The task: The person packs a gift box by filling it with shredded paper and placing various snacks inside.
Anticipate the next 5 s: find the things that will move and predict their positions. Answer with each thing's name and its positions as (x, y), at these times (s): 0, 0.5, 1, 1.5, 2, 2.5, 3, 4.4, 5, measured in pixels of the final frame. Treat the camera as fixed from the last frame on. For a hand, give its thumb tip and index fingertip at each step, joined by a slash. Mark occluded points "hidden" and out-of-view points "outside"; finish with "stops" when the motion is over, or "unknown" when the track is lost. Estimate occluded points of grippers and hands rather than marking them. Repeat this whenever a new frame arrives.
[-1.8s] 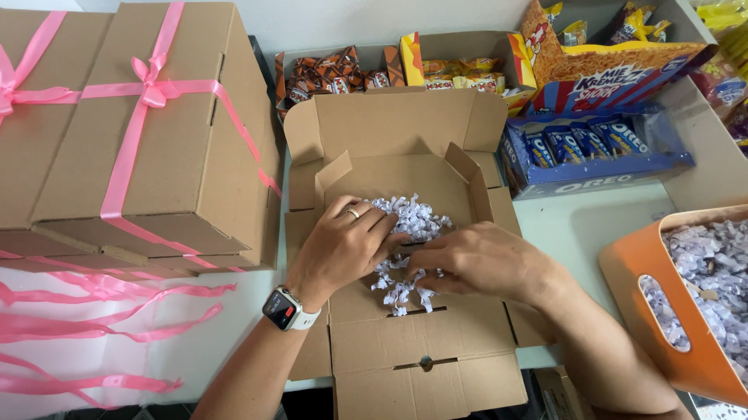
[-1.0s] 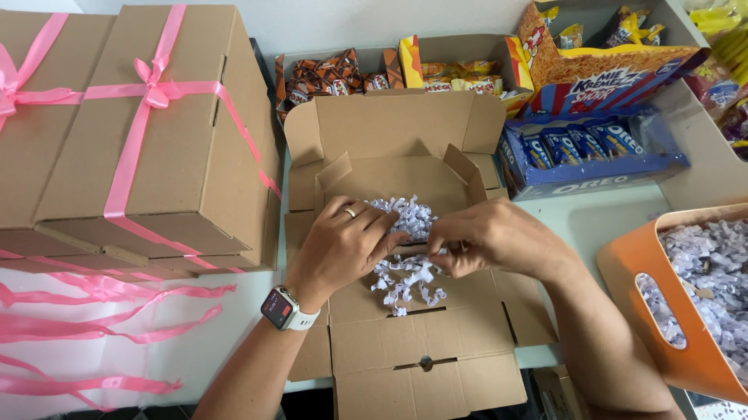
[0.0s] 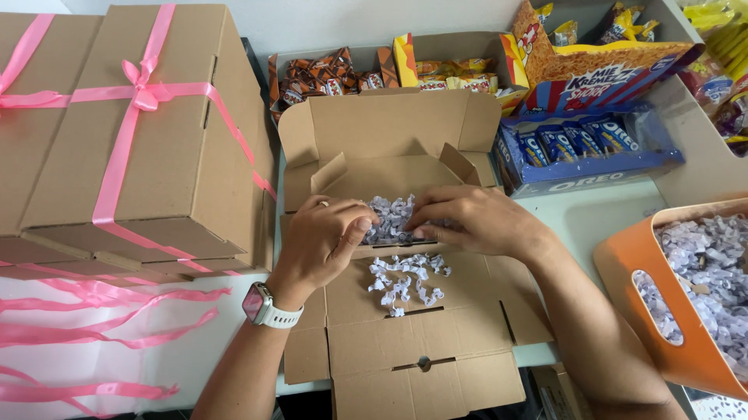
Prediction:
left hand: (368, 219)/(368, 234) (375, 231)/(380, 231) (371, 234)/(370, 223) (370, 229)/(370, 223) (373, 229)/(372, 221) (374, 229)/(375, 221) (374, 228)/(377, 222) (387, 235)/(385, 232) (381, 227)/(382, 224)
right hand: (411, 234)/(413, 232) (407, 221)/(408, 224) (413, 273)/(401, 267) (405, 271)/(402, 261) (404, 279)/(400, 271) (403, 281)/(402, 273) (409, 240)/(410, 233) (414, 201)/(416, 199) (408, 221)/(407, 221)

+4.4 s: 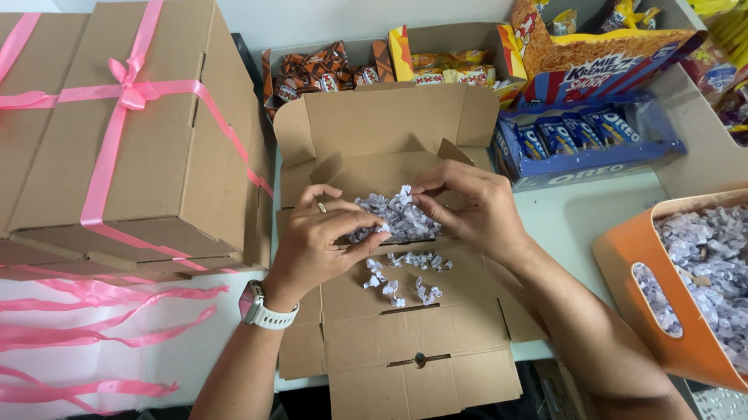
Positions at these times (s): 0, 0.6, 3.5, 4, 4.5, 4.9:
yellow Nabati wafer pack: hidden hidden outside (710, 56) (627, 42) (403, 201)
left hand: (382, 231)/(380, 228) (376, 223)/(378, 220) (321, 311)/(326, 284) (319, 307)/(327, 284) (329, 316)/(334, 288) (342, 280)/(340, 240)
right hand: (409, 196)/(411, 194) (403, 217)/(403, 217) outside unknown

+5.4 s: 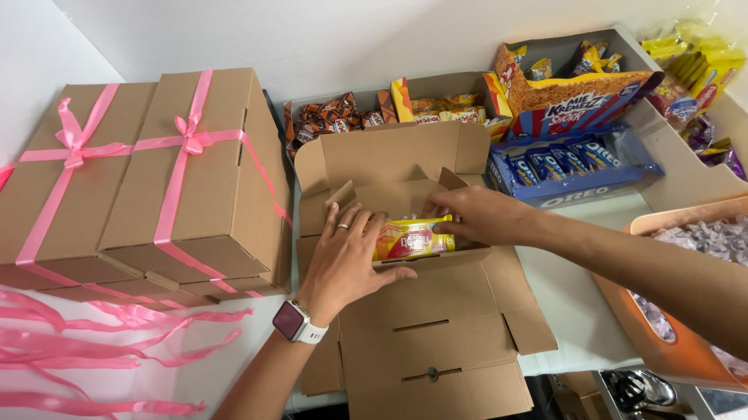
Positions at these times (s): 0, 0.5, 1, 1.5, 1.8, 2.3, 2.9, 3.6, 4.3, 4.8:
purple snack packet: hidden hidden hidden hidden hidden hidden (722, 158) (746, 105) (704, 150) (747, 117)
left hand: (414, 274)/(384, 217) (404, 276)/(378, 231) (424, 282)/(389, 221) (425, 277)/(397, 212) (421, 277)/(397, 213) (431, 265)/(403, 200) (429, 264)/(405, 202) (429, 262)/(406, 205) (426, 261)/(401, 211) (421, 264)/(402, 212)
right hand: (435, 228)/(427, 215) (426, 282)/(405, 222) (427, 282)/(410, 228) (424, 273)/(409, 223) (457, 241)/(444, 206) (702, 120)/(708, 109) (690, 143)/(689, 142) (744, 117)/outside (707, 159)/(723, 160) outside/(733, 93)

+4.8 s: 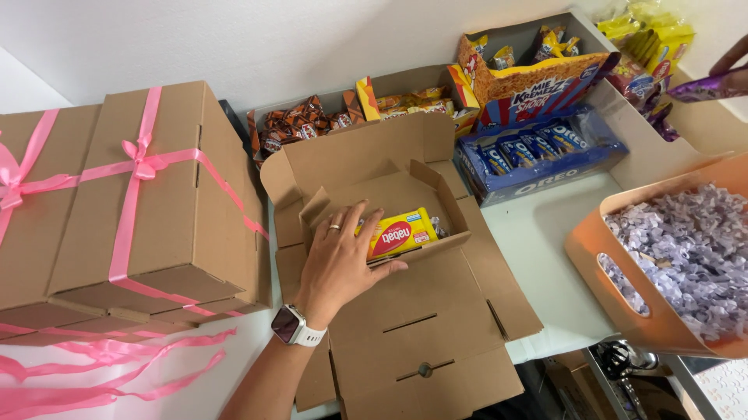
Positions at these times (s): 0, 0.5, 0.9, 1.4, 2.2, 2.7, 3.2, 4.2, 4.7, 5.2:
purple snack packet: (705, 87) (453, 162) (331, 188) (358, 217) (357, 253) (359, 252) stops
left hand: (404, 264)/(380, 213) (380, 227)/(363, 191) (329, 204)/(316, 178) (349, 221)/(343, 214) (356, 234)/(342, 232) (354, 225)/(341, 218) (364, 230)/(345, 219) (366, 230)/(348, 220) (365, 231)/(345, 226) (370, 241)/(354, 235)
right hand: (712, 82)/(690, 66) (460, 131)/(452, 147) (328, 198)/(339, 182) (371, 211)/(367, 204) (368, 258)/(371, 246) (381, 184)/(381, 176) (481, 97)/(502, 92) (513, 115)/(519, 111) (439, 110)/(432, 103) (436, 115)/(431, 81)

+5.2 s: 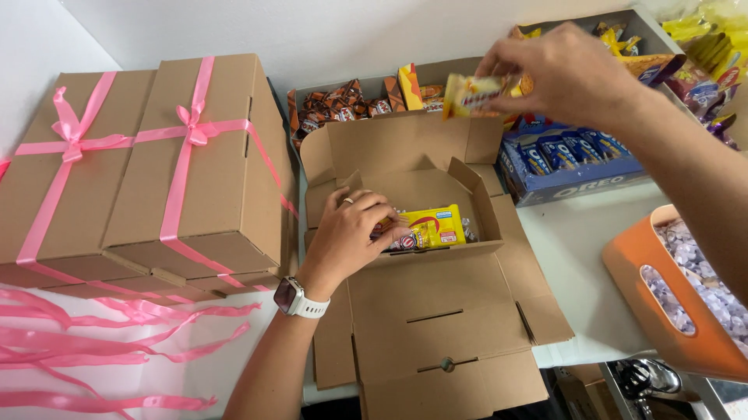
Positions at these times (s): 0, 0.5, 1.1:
cream and yellow snack packet: (479, 96) (443, 208) (438, 227)
left hand: (408, 229)/(392, 222) (400, 243)/(390, 236) (408, 229)/(403, 212)
right hand: (490, 106)/(489, 71) (448, 221)/(445, 191) (442, 258)/(426, 204)

